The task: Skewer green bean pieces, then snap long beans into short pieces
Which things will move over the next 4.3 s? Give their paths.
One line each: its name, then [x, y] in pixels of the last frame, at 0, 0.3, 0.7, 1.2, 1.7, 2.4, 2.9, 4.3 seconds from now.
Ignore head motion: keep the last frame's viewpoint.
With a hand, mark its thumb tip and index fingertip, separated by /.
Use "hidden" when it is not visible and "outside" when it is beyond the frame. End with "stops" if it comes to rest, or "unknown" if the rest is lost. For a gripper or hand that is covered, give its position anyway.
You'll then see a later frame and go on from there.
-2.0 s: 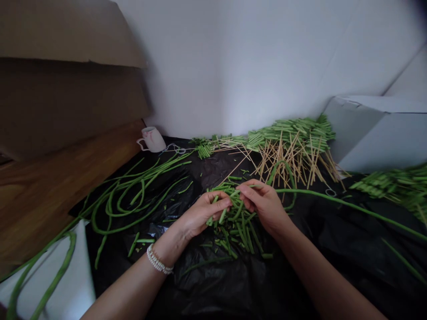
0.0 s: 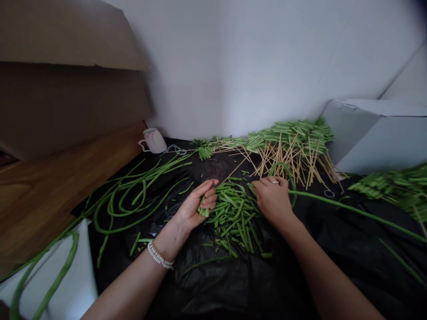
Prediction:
long green bean: [342, 205] [326, 214] [320, 229] [323, 187] [323, 195] [317, 232] [318, 209] [318, 198]
handful of short green bean pieces: [204, 208] [209, 210] [206, 206] [210, 213] [214, 216] [218, 219] [215, 216] [212, 223]
left hand: [213, 184]/[217, 184] [225, 189]/[225, 194] [219, 184]/[217, 192] [231, 199]/[228, 206] [236, 205]/[233, 212] [231, 197]/[226, 203] [228, 195]/[229, 202] [235, 211]/[233, 220]
right hand: [255, 187]/[251, 186] [237, 194]/[230, 187] [226, 206]/[229, 208] [251, 177]/[245, 186] [235, 189]/[242, 203] [233, 195]/[230, 195] [238, 187]/[236, 202] [238, 188]/[243, 196]

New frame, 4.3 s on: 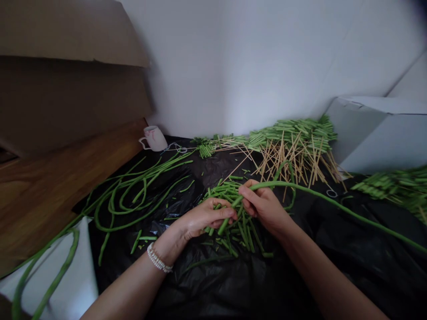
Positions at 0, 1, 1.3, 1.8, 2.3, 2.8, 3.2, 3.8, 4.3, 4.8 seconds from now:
long green bean: [324, 197] [293, 237] [330, 197] [328, 194] [328, 192] [283, 244] [268, 254] [268, 259] [327, 198] [330, 204]
handful of short green bean pieces: [213, 222] [214, 211] [212, 227] [215, 221] [216, 223] [215, 212] [213, 213] [217, 214] [222, 238] [219, 216]
left hand: [237, 210]/[235, 219] [222, 185]/[221, 195] [232, 210]/[225, 221] [237, 207]/[234, 213] [238, 211]/[234, 218] [225, 191]/[222, 197] [221, 184]/[223, 197] [227, 190]/[225, 202] [245, 245]/[228, 247] [242, 217]/[233, 217]
right hand: [240, 186]/[245, 194] [230, 198]/[227, 193] [251, 177]/[245, 189] [235, 188]/[237, 199] [242, 182]/[246, 192] [232, 198]/[232, 198] [229, 203]/[225, 206] [224, 210]/[220, 213] [242, 183]/[246, 208] [249, 177]/[252, 199]

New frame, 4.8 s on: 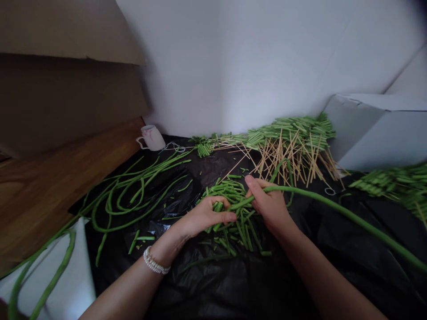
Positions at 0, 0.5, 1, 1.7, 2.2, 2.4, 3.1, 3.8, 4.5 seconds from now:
long green bean: [327, 202] [329, 191] [325, 208] [323, 163] [323, 154] [320, 160] [322, 181] [325, 187] [320, 184]
handful of short green bean pieces: [216, 215] [211, 223] [216, 222] [217, 222] [218, 218] [219, 215] [214, 213] [217, 224] [218, 216]
left hand: [239, 216]/[230, 216] [229, 211]/[224, 221] [236, 210]/[232, 215] [236, 207]/[236, 216] [239, 210]/[241, 218] [236, 206]/[237, 216] [235, 212]/[234, 206] [236, 213]/[233, 215] [238, 209]/[239, 220]
right hand: [246, 176]/[249, 198] [249, 173]/[255, 198] [236, 186]/[238, 195] [231, 191]/[241, 201] [228, 196]/[243, 220] [231, 192]/[244, 217] [216, 220]/[231, 239] [229, 194]/[241, 217] [229, 195]/[244, 221]

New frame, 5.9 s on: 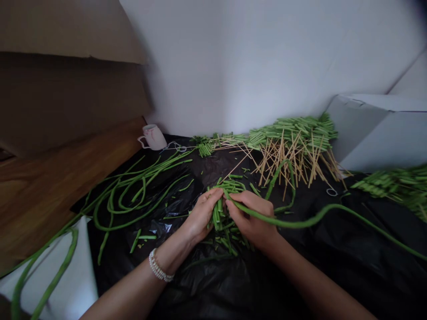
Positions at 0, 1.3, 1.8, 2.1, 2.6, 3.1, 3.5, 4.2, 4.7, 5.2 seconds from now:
long green bean: [324, 212] [320, 205] [320, 202] [323, 203] [323, 203] [323, 210] [320, 235] [313, 236] [306, 242] [301, 211]
handful of short green bean pieces: [218, 213] hidden [220, 213] [218, 205] [215, 204] [211, 201] [214, 212] [216, 211] [216, 202] [205, 193]
right hand: [231, 202]/[227, 202] [228, 193]/[234, 200] [242, 182]/[248, 196] [240, 186]/[242, 192] [231, 193]/[234, 195] [241, 185]/[242, 191] [230, 197]/[241, 210] [234, 191]/[243, 214] [230, 192]/[235, 219] [244, 181]/[247, 201]

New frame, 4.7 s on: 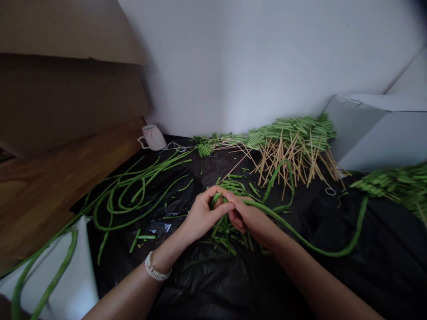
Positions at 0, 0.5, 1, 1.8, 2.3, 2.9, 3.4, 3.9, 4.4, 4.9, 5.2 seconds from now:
long green bean: [304, 241] [299, 210] [303, 220] [304, 221] [300, 231] [291, 238] [281, 188] [284, 189] [284, 185] [279, 191] [276, 189]
handful of short green bean pieces: [215, 202] [204, 192] [209, 197] [219, 206] [215, 202] [220, 212] [207, 194] [222, 212] [210, 196] [217, 208] [212, 199]
left hand: [232, 201]/[229, 200] [211, 184]/[214, 187] [228, 201]/[228, 200] [231, 202]/[229, 217] [237, 211]/[232, 198] [228, 208]/[235, 199] [221, 193]/[224, 198] [234, 212]/[239, 206] [224, 193]/[226, 201] [241, 216]/[235, 209] [230, 199]/[231, 204]
right hand: [228, 191]/[234, 218] [243, 181]/[245, 201] [232, 192]/[241, 211] [233, 191]/[243, 214] [220, 205]/[226, 221] [227, 212]/[225, 216] [235, 193]/[243, 213] [230, 198]/[235, 213] [228, 196]/[233, 219] [223, 217]/[223, 224] [224, 206]/[241, 219]

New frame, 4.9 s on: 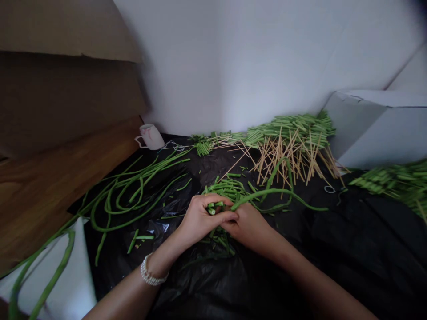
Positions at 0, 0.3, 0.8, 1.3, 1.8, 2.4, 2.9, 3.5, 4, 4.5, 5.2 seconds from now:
long green bean: [277, 190] [274, 188] [316, 221] [300, 231] [319, 221] [285, 223] [318, 220] [302, 232] [275, 189] [267, 178] [273, 174]
handful of short green bean pieces: [214, 208] [209, 199] [216, 207] [212, 206] [210, 202] [216, 206] [212, 207] [213, 208] [208, 206] [217, 210] [214, 206]
left hand: [238, 216]/[233, 209] [227, 198]/[228, 204] [236, 211]/[236, 210] [235, 206]/[230, 213] [218, 190]/[221, 201] [235, 211]/[229, 208] [233, 205]/[230, 212] [235, 211]/[230, 215] [217, 188]/[217, 204] [240, 226]/[239, 212] [237, 213]/[233, 208]
right hand: [220, 217]/[221, 224] [221, 206]/[239, 218] [227, 197]/[239, 213] [228, 191]/[236, 216] [227, 192]/[235, 217] [214, 225]/[222, 228] [228, 195]/[237, 212] [226, 196]/[234, 216] [221, 198]/[230, 222] [208, 239]/[225, 245] [224, 199]/[235, 215]

